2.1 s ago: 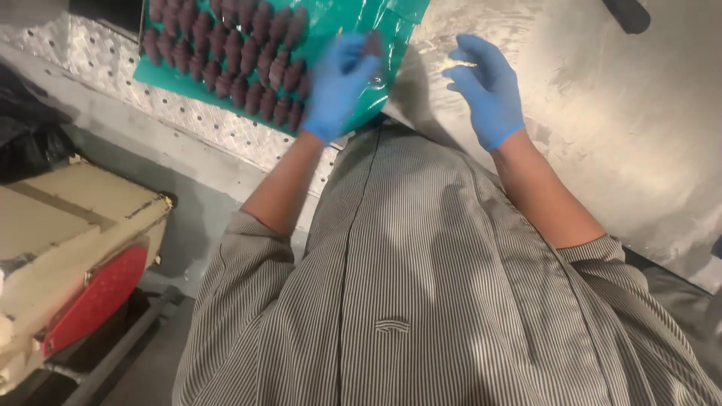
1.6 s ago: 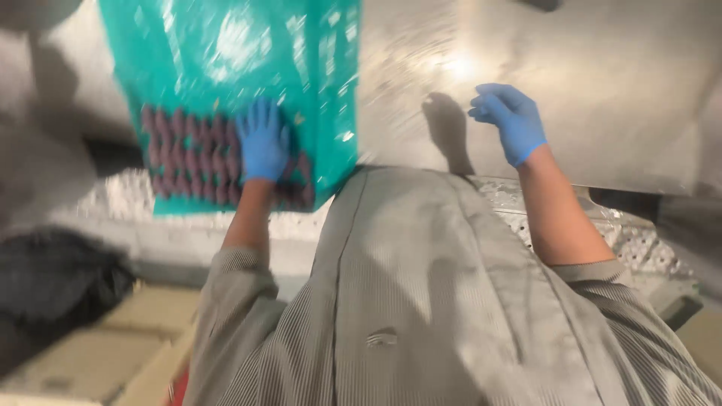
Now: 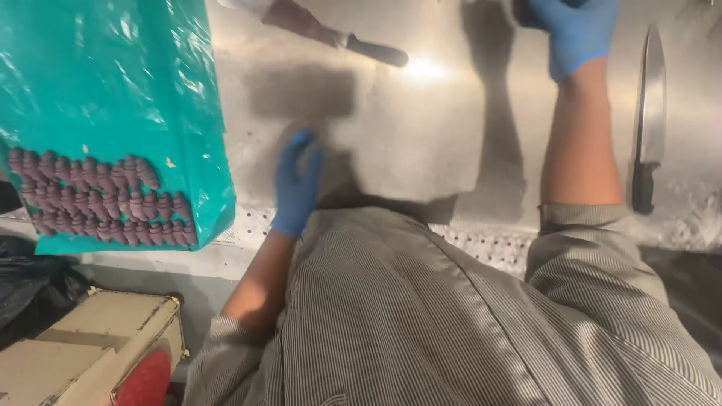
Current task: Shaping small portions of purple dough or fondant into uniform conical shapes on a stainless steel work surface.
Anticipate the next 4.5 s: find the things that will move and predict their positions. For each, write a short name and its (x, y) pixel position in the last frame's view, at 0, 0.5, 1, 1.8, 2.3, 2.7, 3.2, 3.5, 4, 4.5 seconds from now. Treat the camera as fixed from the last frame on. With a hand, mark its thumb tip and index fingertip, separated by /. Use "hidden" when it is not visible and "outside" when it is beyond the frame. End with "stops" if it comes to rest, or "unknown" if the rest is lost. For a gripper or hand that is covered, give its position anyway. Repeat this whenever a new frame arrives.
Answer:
purple dough piece: (523, 11) (411, 141) (394, 168) (405, 154) (403, 155) (407, 144) (389, 229) (402, 239) (376, 233) (272, 241)
left hand: (317, 155)/(305, 134) (404, 138)/(403, 133) (381, 181)/(381, 175) (383, 196)/(393, 170) (358, 161)/(343, 131) (354, 169)/(333, 141) (360, 220)/(364, 208) (359, 222)/(366, 211) (345, 223)/(346, 213) (251, 223)/(251, 213)
right hand: outside (415, 142)/(418, 138) (398, 189)/(400, 183) (386, 197)/(400, 171) (372, 196)/(379, 167) (393, 159)/(392, 157) (404, 222)/(395, 208) (417, 230)/(400, 206) (394, 218)/(386, 207) (302, 226)/(285, 213)

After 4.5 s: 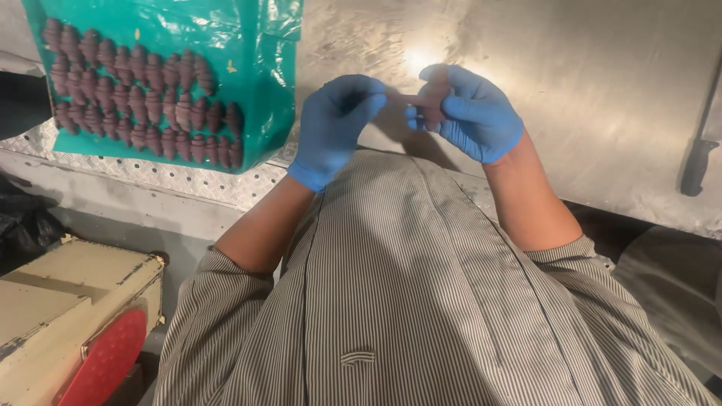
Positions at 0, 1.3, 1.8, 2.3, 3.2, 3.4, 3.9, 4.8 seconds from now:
purple dough piece: (432, 99) (216, 76) hidden hidden (219, 86) stops
purple dough piece: hidden hidden hidden hidden (459, 132) (454, 115) stops
left hand: (379, 100)/(381, 88) (198, 79)/(196, 55) outside unknown
right hand: (451, 99)/(427, 87) (219, 79)/(227, 73) (369, 80)/(368, 81) (490, 148)/(484, 144) (470, 103)/(462, 106) (453, 89)/(450, 93) unknown

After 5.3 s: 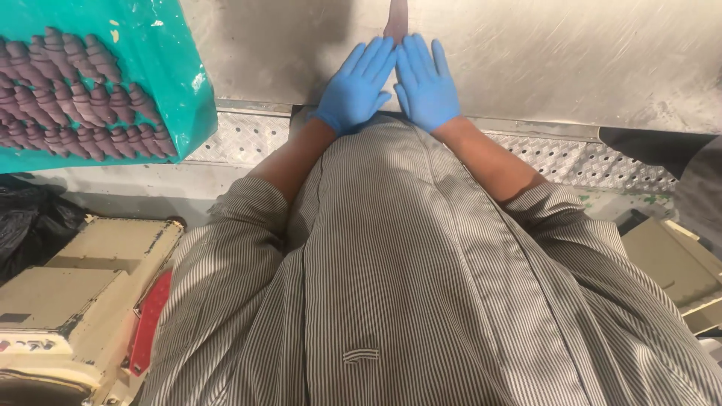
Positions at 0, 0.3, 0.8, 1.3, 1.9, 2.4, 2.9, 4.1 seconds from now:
purple dough piece: (396, 25) (396, 21) (387, 22) (399, 30) (438, 58) (435, 63) (411, 76) (126, 56)
left hand: (389, 100)/(393, 54) (384, 90)/(392, 49) (349, 71)/(333, 30) (370, 48)/(365, 20) (368, 75)/(378, 51) (375, 83)/(382, 61) (341, 104)/(340, 91) (72, 55)/(61, 52)
right hand: (397, 89)/(400, 51) (395, 86)/(400, 48) (385, 60)/(383, 19) (406, 30)/(403, 45) (460, 72)/(436, 49) (457, 93)/(431, 65) (419, 108)/(387, 85) (73, 71)/(80, 70)

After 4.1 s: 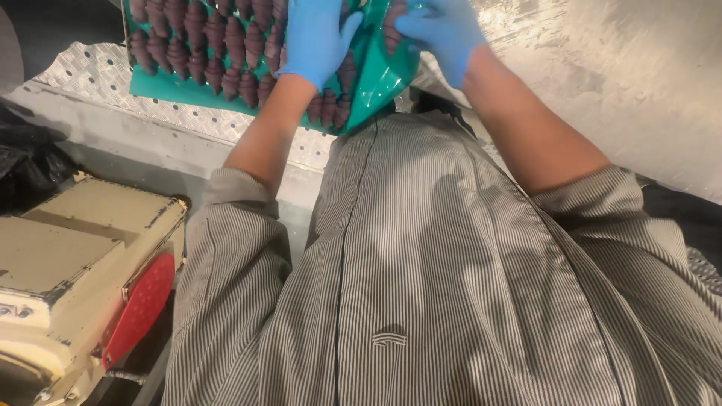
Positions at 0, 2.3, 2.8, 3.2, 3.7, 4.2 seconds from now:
purple dough piece: (394, 26) (362, 18) stops
left hand: (356, 9)/(343, 3) outside outside outside outside (707, 41)/(715, 26)

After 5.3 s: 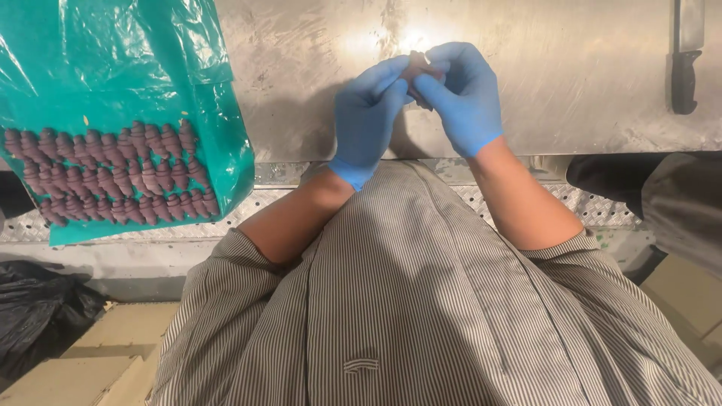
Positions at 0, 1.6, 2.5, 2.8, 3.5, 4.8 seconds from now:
purple dough piece: (421, 77) (423, 91) (411, 72) (411, 80) (408, 89) (410, 78)
left hand: (397, 84)/(401, 59) (418, 121)/(424, 116) (420, 157)/(426, 110) (410, 138)/(411, 104) (404, 122)/(399, 110) (397, 102)/(395, 68)
right hand: (436, 68)/(435, 69) (447, 36)/(435, 38) unknown

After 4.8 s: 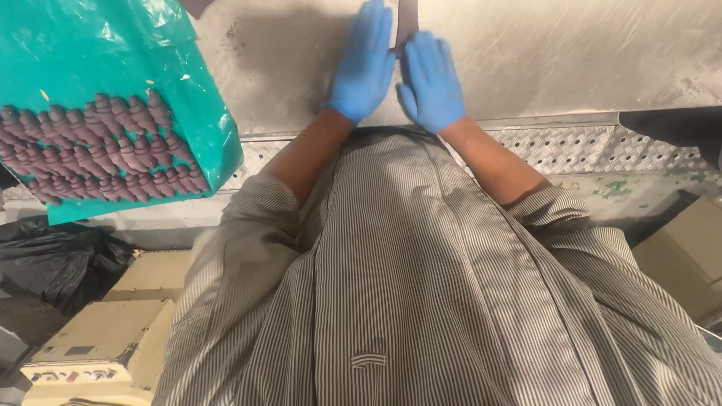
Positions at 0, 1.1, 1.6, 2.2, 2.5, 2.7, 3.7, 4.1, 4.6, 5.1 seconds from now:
purple dough piece: (406, 29) (396, 62) (425, 129) (430, 163) (389, 179) (333, 183) (175, 191) (161, 186) outside outside
left hand: (390, 60)/(386, 17) (381, 51)/(377, 31) (392, 134)/(405, 106) (362, 155)/(372, 135) (338, 159)/(343, 143) (305, 164)/(308, 147) (171, 166)/(177, 154) (181, 153)/(184, 134) (9, 84)/(5, 66) outside
right hand: (402, 87)/(412, 45) (410, 47)/(403, 58) (459, 98)/(425, 96) (443, 141)/(415, 116) (411, 160)/(378, 134) (363, 167)/(339, 148) (228, 174)/(209, 155) (195, 176)/(182, 158) (160, 101)/(155, 81) (306, 80)/(305, 76)

